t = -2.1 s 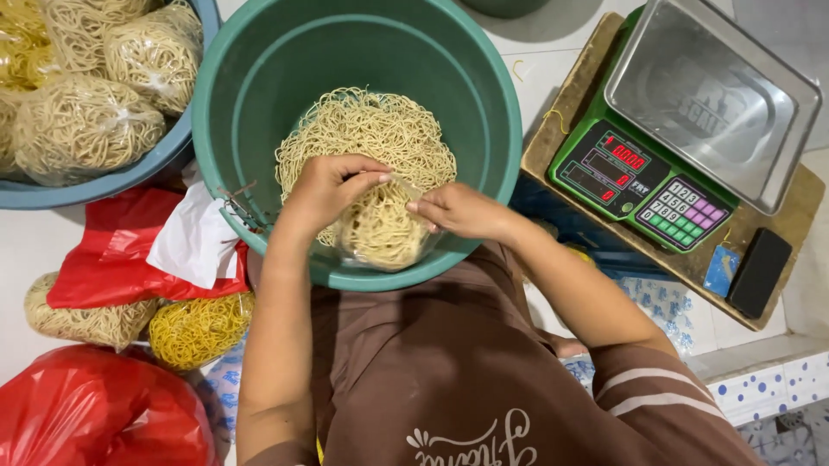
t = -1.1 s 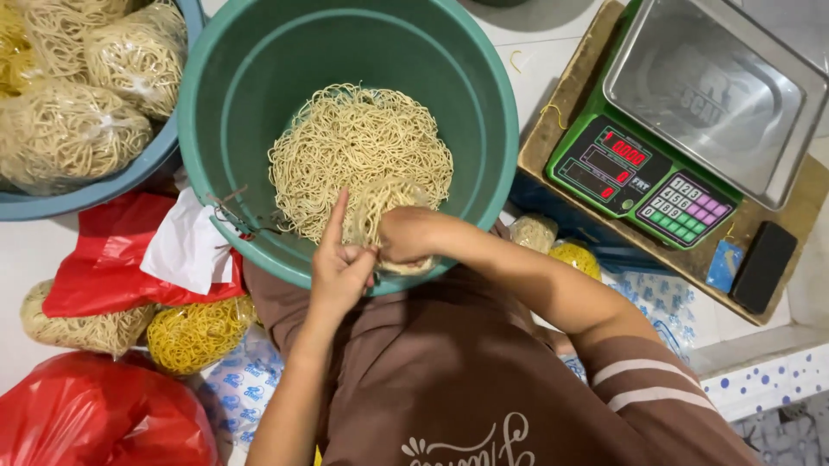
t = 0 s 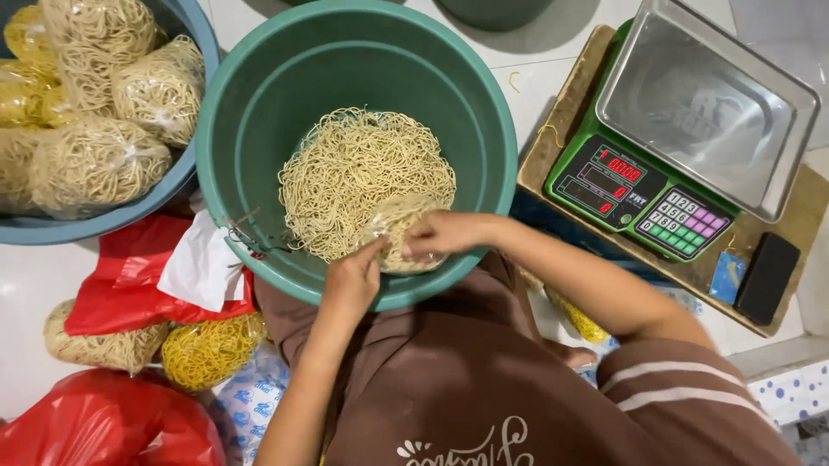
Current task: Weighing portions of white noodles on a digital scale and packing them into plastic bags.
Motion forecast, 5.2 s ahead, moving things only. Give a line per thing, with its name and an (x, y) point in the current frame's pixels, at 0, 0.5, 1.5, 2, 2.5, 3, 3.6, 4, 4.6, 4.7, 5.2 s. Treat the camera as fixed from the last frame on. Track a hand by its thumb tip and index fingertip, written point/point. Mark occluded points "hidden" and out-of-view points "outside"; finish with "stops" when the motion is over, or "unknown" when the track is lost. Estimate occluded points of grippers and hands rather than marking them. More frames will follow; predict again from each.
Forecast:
clear plastic bag of white noodles: (404, 234) (400, 244) (380, 238) (383, 227) (391, 240) (399, 247) (393, 231) (409, 236) (389, 248) (383, 263) (352, 451)
left hand: (373, 263)/(387, 242) (365, 272)/(382, 253) (400, 286)/(388, 293) (412, 258)/(403, 269) (427, 277)/(422, 277) (404, 310)/(403, 310) (415, 288)/(414, 288) (395, 272)/(395, 268) (345, 270)/(338, 274) (330, 294)/(316, 298) outside
right hand: (412, 253)/(422, 258) (437, 273)/(437, 270) (408, 279)/(416, 279) (396, 272)/(406, 270) (436, 264)/(442, 267) (363, 247)/(362, 251) (364, 255)/(369, 258) (400, 258)/(408, 262) (441, 242)/(456, 244) (440, 264)/(464, 261) (445, 450)/(455, 450)

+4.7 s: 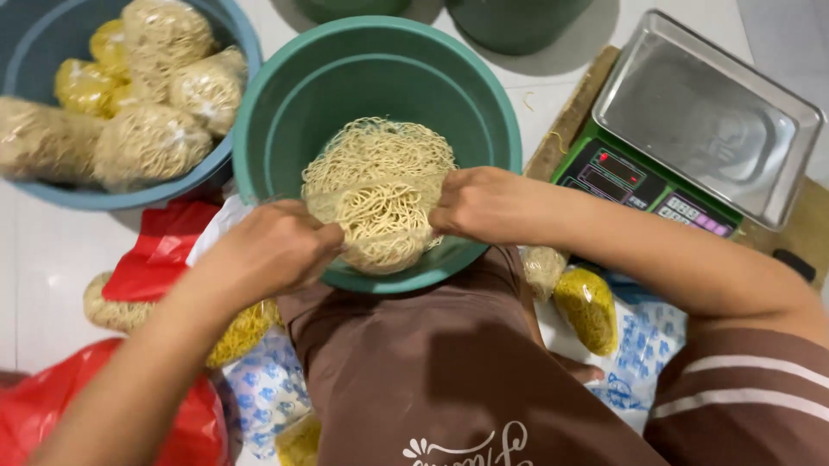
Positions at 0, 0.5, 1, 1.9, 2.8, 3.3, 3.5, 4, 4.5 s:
clear plastic bag of white noodles: (381, 223) (339, 380) (332, 386) (324, 372) (320, 378) (327, 374) (335, 362) (324, 369) (315, 340)
left hand: (333, 247)/(320, 250) outside/(291, 445) (308, 428)/(303, 402) (312, 358)/(316, 381) (328, 407)/(321, 418) (327, 386)/(333, 382) (327, 401)/(306, 369) (306, 379)/(315, 385) (299, 345)/(293, 332)
right hand: (431, 226)/(454, 226) (422, 385)/(430, 383) (367, 385)/(381, 387) (314, 401)/(333, 364) (359, 409)/(352, 389) (338, 376)/(352, 379) (334, 355)/(343, 361) (317, 366)/(326, 365) (312, 325)/(315, 328)

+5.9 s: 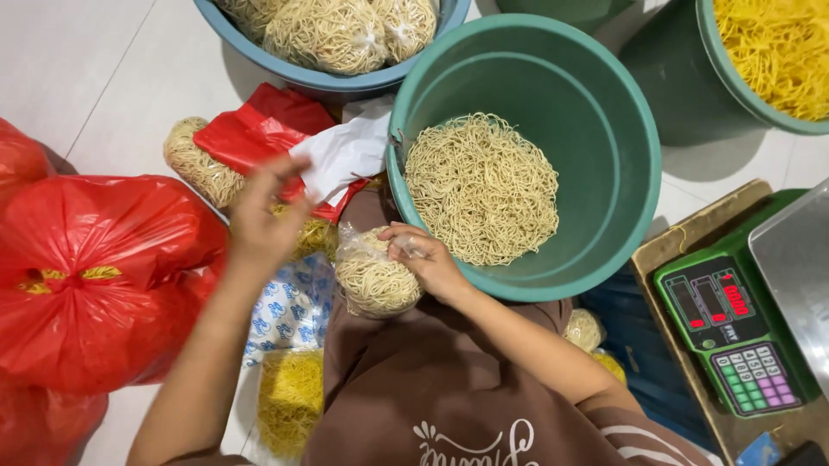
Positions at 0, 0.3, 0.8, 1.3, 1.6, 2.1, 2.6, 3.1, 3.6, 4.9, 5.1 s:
clear plastic bag of white noodles: (377, 272) (383, 277) (389, 296) (387, 298) (392, 299) (388, 308) (386, 304) (383, 307) (385, 304) (382, 301) (379, 295)
left hand: (322, 201)/(312, 166) (371, 249)/(376, 239) (383, 263)/(398, 271) (373, 258)/(392, 245) (367, 259)/(367, 212) (380, 283)/(392, 296) (393, 254)/(408, 264) (389, 285)/(390, 268) (384, 286)/(379, 285) (379, 282)/(366, 286) (377, 275)/(363, 286)
right hand: (389, 254)/(390, 257) (381, 241)/(377, 242) (391, 233)/(388, 249) (389, 235)/(384, 249) (405, 243)/(397, 253) (370, 273)/(374, 251) (390, 280)/(392, 270) (382, 262)/(379, 257) (385, 267)/(382, 266) (377, 296)/(379, 294) (367, 302)/(381, 287)

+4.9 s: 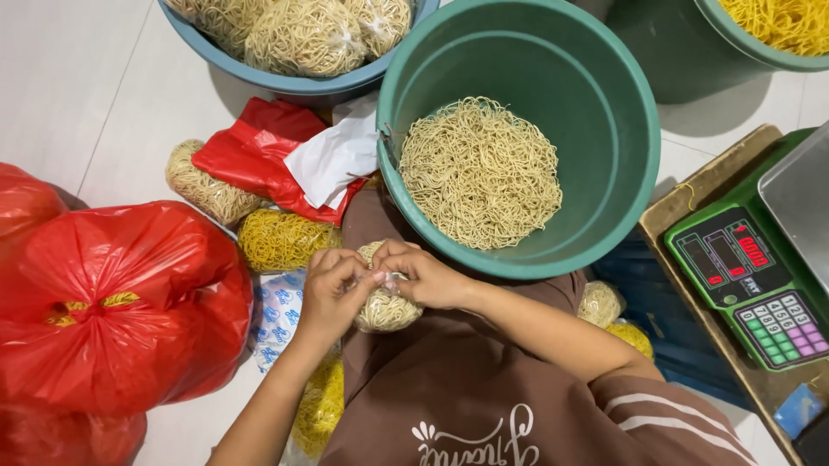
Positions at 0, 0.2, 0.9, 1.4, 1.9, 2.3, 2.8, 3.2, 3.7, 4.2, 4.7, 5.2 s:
clear plastic bag of white noodles: (386, 293) (382, 288) (379, 275) (384, 281) (393, 290) (395, 278) (389, 267) (390, 258) (387, 262) (391, 274) (392, 267) (398, 272)
left hand: (380, 275)/(368, 280) (378, 268)/(366, 281) (361, 254)/(353, 263) (368, 274)/(356, 284) (419, 320)/(417, 328) (392, 282)/(386, 297) (400, 226)/(391, 232) (384, 246)/(377, 236) (386, 243)/(393, 243) (388, 264)/(387, 264) (395, 244)/(387, 247) (398, 265)/(399, 259)
right hand: (381, 289)/(383, 287) (371, 296)/(383, 280) (394, 287)/(418, 293) (393, 282)/(404, 299) (425, 294)/(447, 311) (412, 266)/(423, 286) (404, 232)/(410, 255) (403, 226)/(408, 250) (400, 229)/(407, 250) (372, 253)/(381, 249) (390, 251)/(391, 242) (391, 241)/(390, 243)

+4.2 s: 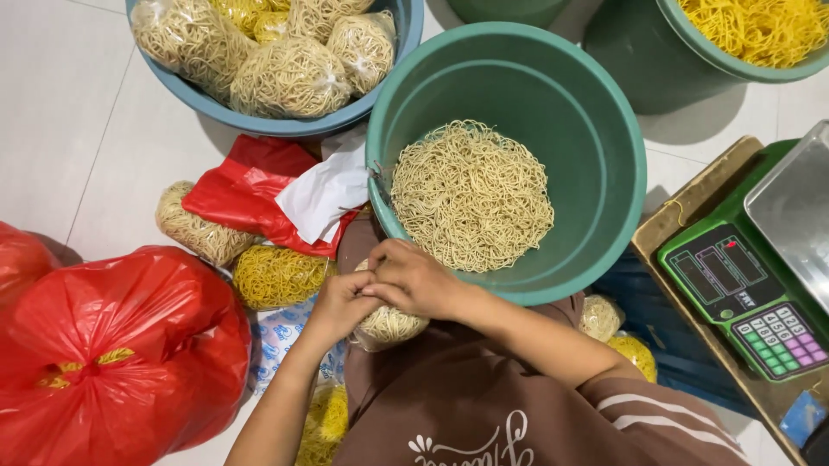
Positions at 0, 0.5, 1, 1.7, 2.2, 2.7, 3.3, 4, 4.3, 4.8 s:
left hand: (384, 299)/(383, 300) (391, 281)/(383, 284) (395, 301)/(395, 296) (392, 296)/(389, 290) (381, 294)/(381, 298) (389, 295)/(383, 309) (386, 291)/(383, 306) (382, 291)/(377, 303) (378, 293)/(366, 306) (379, 288)/(372, 303)
right hand: (368, 293)/(377, 287) (386, 289)/(386, 279) (386, 277)/(386, 280) (390, 294)/(381, 285) (391, 295)/(387, 300) (380, 316)/(390, 303) (383, 305)/(391, 299) (393, 317)/(406, 315) (398, 325)/(410, 318) (388, 314)/(411, 317)

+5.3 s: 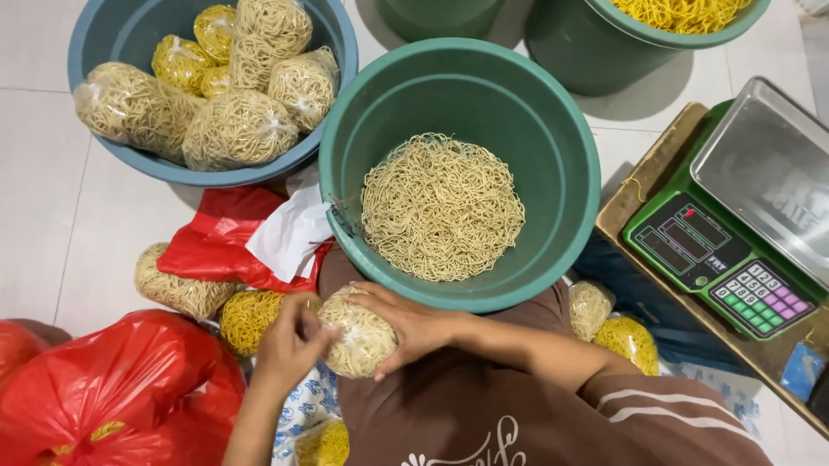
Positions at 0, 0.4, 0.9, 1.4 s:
clear plastic bag of white noodles: (358, 333) (359, 339) (186, 161) (170, 29)
left hand: (344, 334)/(325, 316) (362, 385)/(342, 314) (187, 176)/(106, 131) (293, 212)/(284, 200)
right hand: (383, 382)/(345, 299) (401, 301)/(387, 268) (449, 275)/(445, 271) (449, 273)/(444, 270)

